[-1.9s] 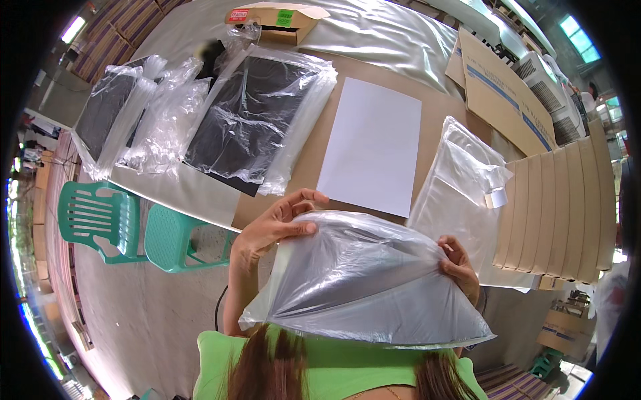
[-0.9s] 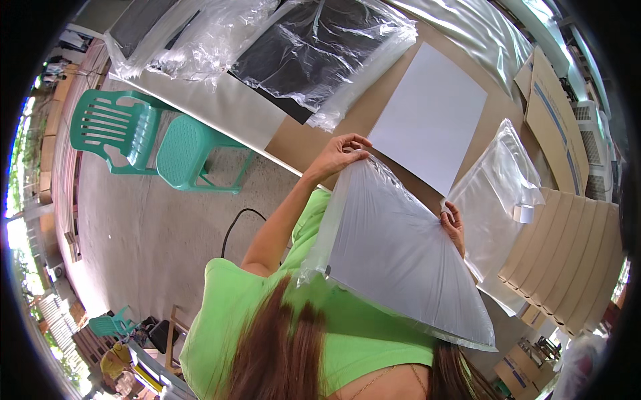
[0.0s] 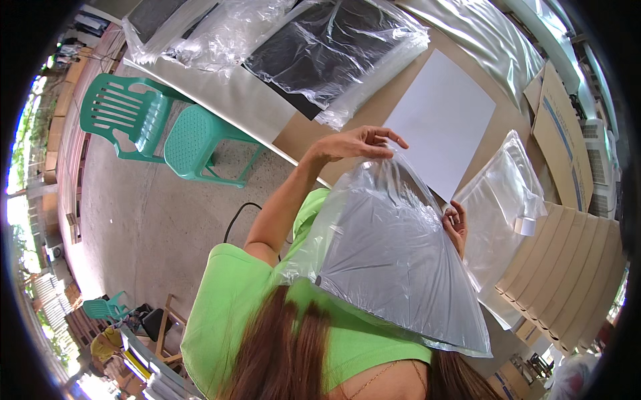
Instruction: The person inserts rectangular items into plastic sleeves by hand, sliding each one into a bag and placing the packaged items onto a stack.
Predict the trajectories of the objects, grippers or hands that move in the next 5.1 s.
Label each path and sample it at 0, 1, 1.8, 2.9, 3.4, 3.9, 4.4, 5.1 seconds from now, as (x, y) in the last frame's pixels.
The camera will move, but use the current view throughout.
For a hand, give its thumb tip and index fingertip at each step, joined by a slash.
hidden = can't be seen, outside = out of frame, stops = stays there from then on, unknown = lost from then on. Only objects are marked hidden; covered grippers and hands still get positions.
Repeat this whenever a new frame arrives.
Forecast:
board in clear plastic sleeve: (389, 256) (382, 265) (377, 267) (436, 75) (331, 42) (349, 41) stops
left hand: (393, 162)/(404, 152) (355, 152)/(359, 144) (353, 155)/(356, 153) (333, 89)/(329, 78) (272, 33)/(265, 20) (360, 92)/(363, 61) (376, 105)/(378, 78) (460, 220)/(476, 187)
right hand: (443, 219)/(452, 202) (442, 229)/(448, 210) (437, 226)/(450, 207) (424, 207)/(425, 205) (450, 212)/(452, 207) (490, 226)/(494, 228) (473, 209)/(480, 214) (510, 172)/(505, 164)

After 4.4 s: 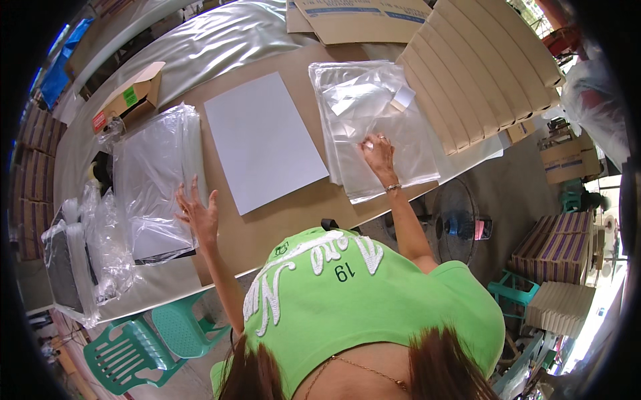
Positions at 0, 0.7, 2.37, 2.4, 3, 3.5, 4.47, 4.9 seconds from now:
clear plastic sleeve: (375, 132) (333, 153) (295, 185) (298, 188) (284, 201) (273, 194) (267, 175) (280, 191)
left hand: (214, 192)/(194, 177) (321, 191)/(307, 155) (282, 176)/(287, 174) (283, 177)/(287, 175) (281, 185)/(291, 181) (284, 176)/(297, 171) (231, 167)/(211, 159) (256, 160)/(271, 168)
right hand: (356, 146)/(365, 140) (305, 115)/(297, 115) (303, 157)/(285, 145) (300, 164)/(281, 154) (293, 168)/(292, 164) (302, 153)/(297, 145) (322, 109)/(315, 112) (292, 153)/(287, 162)

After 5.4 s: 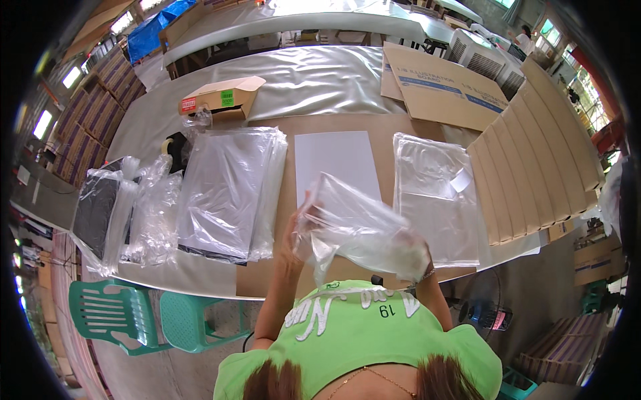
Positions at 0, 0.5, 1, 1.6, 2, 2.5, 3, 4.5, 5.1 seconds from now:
white and black rectangular board: (337, 170) (337, 170) (337, 170) (337, 170) (337, 170) (337, 170) (346, 193) (366, 248) (361, 250)
clear plastic sleeve: (356, 228) (378, 223) (353, 213) (368, 214) (325, 205) (343, 246) (345, 248) (362, 247) (357, 253)
left hand: (299, 201)/(321, 197) (313, 223)/(343, 222) (274, 207)/(305, 204) (273, 223)/(311, 216) (240, 201)/(252, 186) (294, 243)/(296, 238) (294, 256)/(299, 229) (228, 255)/(224, 214) (274, 241)/(275, 208)
right hand: (405, 231)/(391, 223) (439, 206)/(421, 199) (430, 216)/(418, 209) (444, 181)/(423, 173) (399, 205)/(383, 199) (396, 244)/(399, 221) (397, 243)/(391, 224) (471, 230)/(472, 214) (450, 232)/(429, 220)

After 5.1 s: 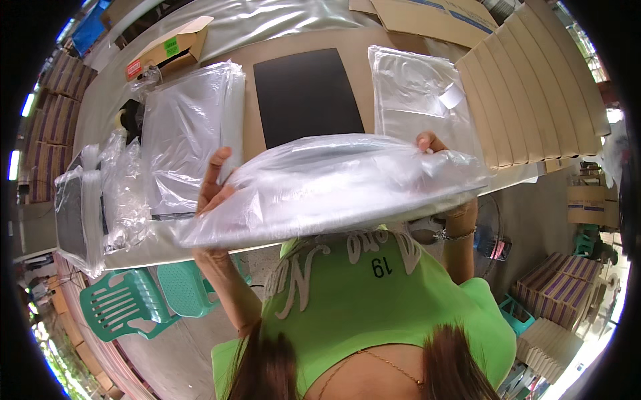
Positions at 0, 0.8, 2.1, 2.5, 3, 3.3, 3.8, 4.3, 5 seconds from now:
white and black rectangular board: (330, 192) (353, 257) (335, 257) (338, 244) (352, 239) (354, 230) (243, 100) (179, 147) (193, 135)
clear plastic sleeve: (330, 190) (340, 259) (334, 255) (340, 241) (355, 235) (357, 226) (249, 101) (183, 146) (196, 135)
left hand: (228, 194)/(224, 152) (271, 203)/(273, 189) (270, 194)/(274, 191) (271, 190)/(274, 186) (281, 202)/(279, 186) (287, 212)/(289, 195) (200, 178)/(196, 168) (153, 180)/(147, 176) (153, 191)/(141, 203)
right hand: (449, 157)/(421, 140) (385, 180)/(377, 169) (373, 182)/(361, 165) (385, 175)/(374, 163) (392, 173)/(390, 169) (380, 184)/(378, 180) (372, 184)/(371, 182) stops

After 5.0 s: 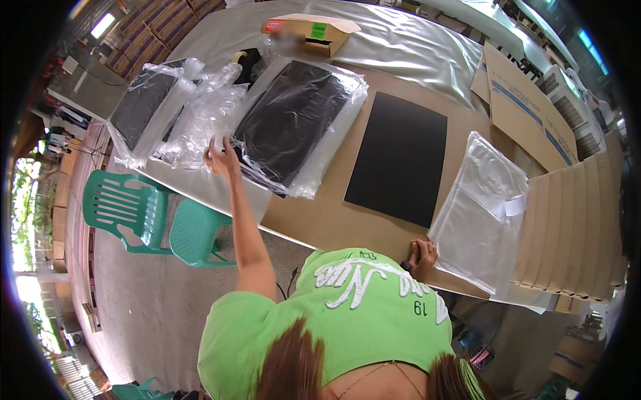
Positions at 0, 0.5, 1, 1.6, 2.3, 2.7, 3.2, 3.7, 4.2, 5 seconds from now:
clear plastic sleeve: hidden hidden hidden (482, 219) (483, 219) (484, 220) (481, 220) (479, 223) (479, 227) (496, 226)
left hand: (230, 138)/(212, 140) (256, 152)/(239, 166) (261, 153)/(246, 150) (272, 153)/(260, 145) (300, 154)/(297, 144) (313, 154)/(313, 146) (344, 168)/(347, 161) (348, 172)/(353, 164) (347, 175)/(350, 169) (362, 180)/(365, 174)
right hand: (415, 245)/(416, 243) (416, 244)/(417, 242) (452, 233)/(452, 231) (465, 228)/(466, 229) (469, 226)/(469, 233) (465, 231)/(466, 234) (458, 237)/(460, 238) (466, 232)/(465, 231) (483, 229)/(481, 228) (538, 226)/(538, 213)

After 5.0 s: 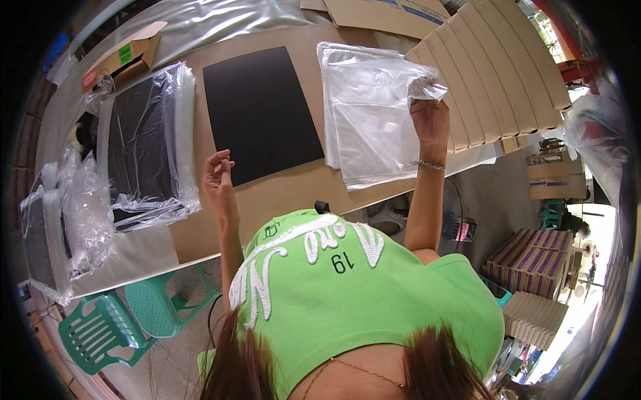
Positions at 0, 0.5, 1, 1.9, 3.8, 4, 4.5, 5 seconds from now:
clear plastic sleeve: (391, 115) (318, 131) (311, 145) (302, 149) (230, 208) (232, 211) (236, 208) (237, 207)
clear plastic sleeve: hidden hidden hidden hidden (408, 150) (400, 137) (401, 131) (401, 131)
small roll of clear tape: (403, 87) (403, 87) (403, 87) (403, 87) (403, 87) (403, 87) (406, 86) (418, 102)
left hand: (227, 161)/(226, 152) (305, 156)/(287, 126) (278, 137)/(275, 128) (290, 150)/(292, 149) (155, 195)/(165, 194) (158, 203)/(166, 199) (169, 199)/(170, 193) (171, 195)/(175, 187)
right hand: (438, 91)/(430, 79) (334, 117)/(327, 111) (336, 118)/(324, 113) (313, 137)/(308, 125) (435, 108)/(438, 111) (416, 87)/(423, 96) (419, 79)/(419, 78) (432, 100)/(423, 98)

